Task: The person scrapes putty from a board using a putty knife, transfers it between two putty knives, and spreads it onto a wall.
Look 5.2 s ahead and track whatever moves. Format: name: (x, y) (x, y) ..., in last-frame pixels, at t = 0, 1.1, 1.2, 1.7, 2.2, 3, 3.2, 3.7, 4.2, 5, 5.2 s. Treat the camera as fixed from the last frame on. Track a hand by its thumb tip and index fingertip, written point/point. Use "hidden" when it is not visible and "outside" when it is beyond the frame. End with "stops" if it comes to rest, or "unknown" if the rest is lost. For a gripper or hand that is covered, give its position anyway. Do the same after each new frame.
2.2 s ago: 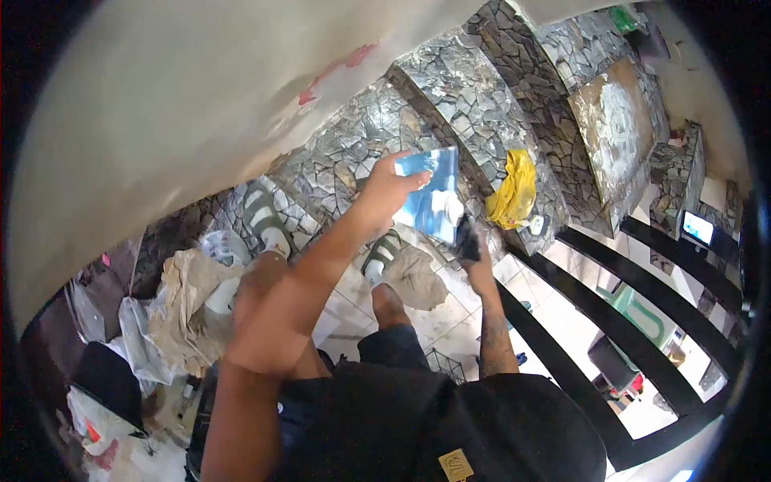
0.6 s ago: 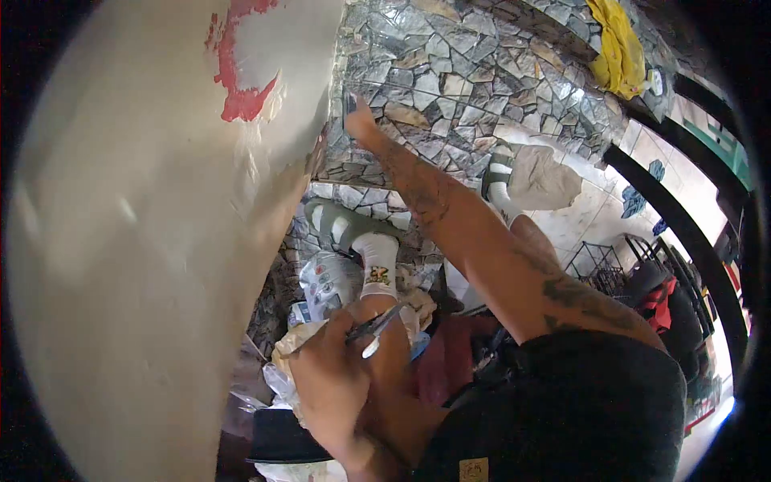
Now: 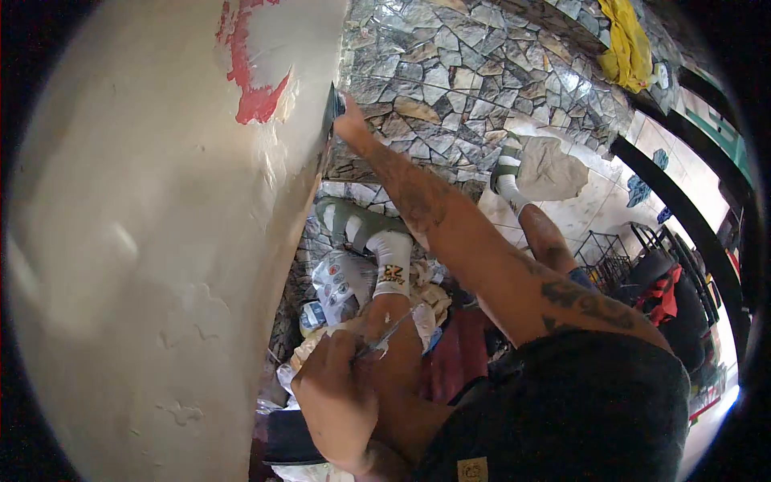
blue steel putty knife: (379, 337) (379, 343) (385, 345) (489, 396) (644, 330) (638, 196) (606, 192) (713, 271) (663, 274) (646, 289) (636, 290)
dark steel putty knife: (336, 106) (303, 166) (303, 179) (723, 296) (681, 376) (694, 234) (662, 274) hidden hidden (711, 259) (733, 214)
left hand: (357, 367)/(355, 346) (361, 359)/(352, 347) (369, 362)/(360, 350) (369, 461)/(320, 370) (638, 354)/(610, 275) (631, 151)/(602, 136) (585, 159)/(567, 163) (713, 270)/(697, 211) (675, 272)/(669, 212) (642, 303)/(630, 230) (621, 306)/(606, 243)
right hand: (336, 121)/(340, 95) (312, 204)/(303, 142) (316, 216)/(302, 150) (689, 365)/(735, 238) (674, 353)/(683, 407) (715, 245)/(699, 237) (694, 285)/(667, 282) unknown

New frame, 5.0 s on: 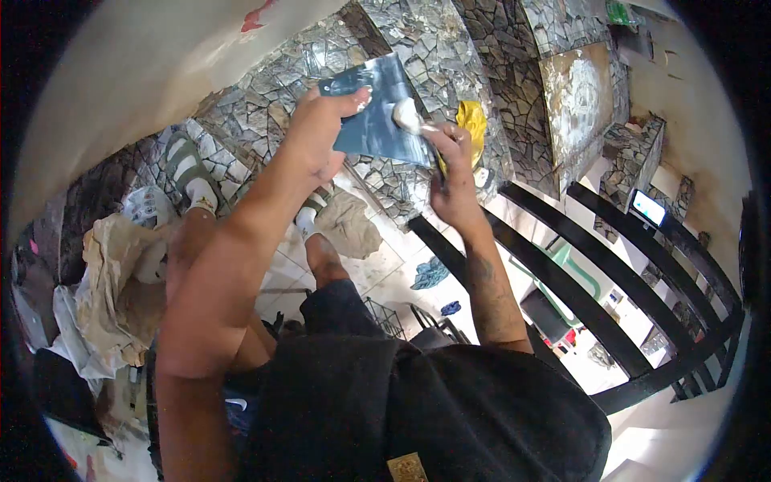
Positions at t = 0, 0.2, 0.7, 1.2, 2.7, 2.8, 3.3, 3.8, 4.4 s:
blue steel putty knife: (376, 111) (369, 102) (390, 126) (299, 97) hidden hidden hidden (243, 183) (362, 115)
dark steel putty knife: (434, 147) (475, 173) (440, 133) (383, 209) (254, 68) (251, 70) (254, 44) (352, 117) (405, 154)
left hand: (369, 90)/(370, 88) (359, 84)/(358, 82) (390, 107)/(388, 99) (282, 111)/(283, 97) (213, 189)/(219, 171) (209, 183)/(212, 174) (190, 158)/(186, 143) (236, 159)/(244, 147) (352, 99)/(360, 87)
right hand: (438, 171)/(425, 132) (476, 193)/(479, 150) (458, 168)/(440, 113) (386, 230)/(366, 195) (257, 62)/(267, 56) (250, 67)/(264, 61) (237, 56)/(262, 41) (352, 137)/(380, 105) (395, 186)/(402, 146)

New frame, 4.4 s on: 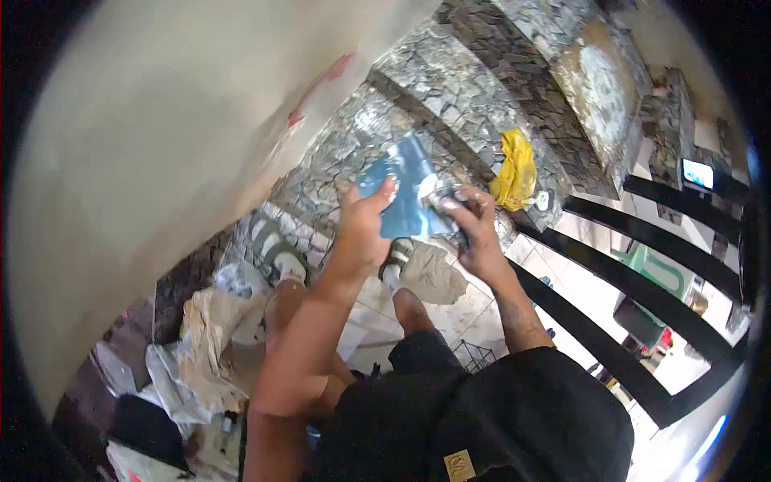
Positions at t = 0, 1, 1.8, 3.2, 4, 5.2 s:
blue steel putty knife: (404, 190) (284, 241) (269, 231) (345, 195) (652, 243) (609, 146)
dark steel putty knife: (451, 210) (326, 155) (312, 142) (432, 191) (512, 282) (617, 77)
left hand: (392, 181)/(396, 168) (281, 243)/(271, 234) (270, 229)/(256, 230) (320, 182)/(320, 161) (660, 233)/(651, 214) (608, 145)/(597, 139)
right hand: (451, 237)/(444, 204) (323, 161)/(334, 151) (309, 151)/(321, 139) (416, 231)/(425, 201) (507, 295)/(514, 270) (625, 81)/(617, 71)

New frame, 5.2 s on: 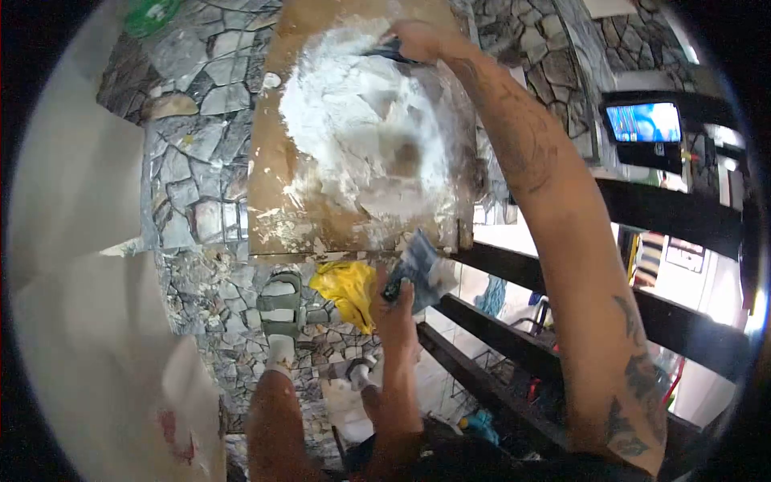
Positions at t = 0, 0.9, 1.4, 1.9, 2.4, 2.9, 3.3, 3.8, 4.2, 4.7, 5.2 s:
blue steel putty knife: (419, 271) (428, 299) (404, 325) (431, 304) (429, 295) (411, 296) (434, 188) (426, 138) (399, 137) (431, 140) (450, 145)
dark steel putty knife: (385, 51) (431, 101) (404, 145) (403, 144) (411, 145) (464, 167) (470, 176) (468, 153) (476, 154) stops
left hand: (411, 288)/(393, 275) (415, 314)/(409, 315) (391, 337)/(380, 332) (419, 313)/(404, 307) (412, 308)/(403, 305) (406, 310)/(398, 303) (425, 184)/(414, 169) (424, 134)/(407, 123) (400, 130)/(379, 123) (437, 123)/(409, 123) (460, 130)/(435, 127)
right hand: (404, 47)/(380, 40) (451, 104)/(424, 95) (423, 154)/(409, 140) (425, 152)/(409, 141) (440, 149)/(416, 140) (465, 173)/(472, 139) (476, 160)/(485, 135) (480, 144)/(493, 125) (488, 138)/(500, 120) (493, 147)/(510, 136) (488, 151)/(497, 134)

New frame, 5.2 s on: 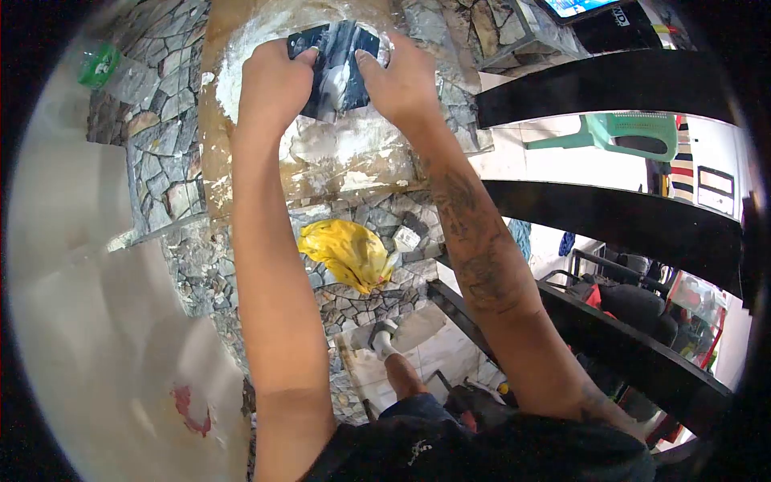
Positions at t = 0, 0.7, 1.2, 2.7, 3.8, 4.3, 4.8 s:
blue steel putty knife: (316, 67) (302, 58) (277, 59) (295, 80) (338, 81) (307, 59) (310, 50)
dark steel putty knife: (357, 67) (339, 96) (365, 70) (408, 73) (367, 53) (346, 100) (323, 83)
left hand: (313, 50)/(298, 59) (294, 53)/(286, 68) (263, 56)/(256, 66) (296, 66)/(280, 65) (317, 74)/(310, 69) (292, 44)/(293, 39) (295, 37)/(300, 34)
right hand: (361, 58)/(378, 41) (352, 116)/(356, 96) (375, 82)/(381, 63) (417, 66)/(432, 61) (368, 73)/(379, 70) (364, 152)/(362, 134) (335, 151)/(337, 129)

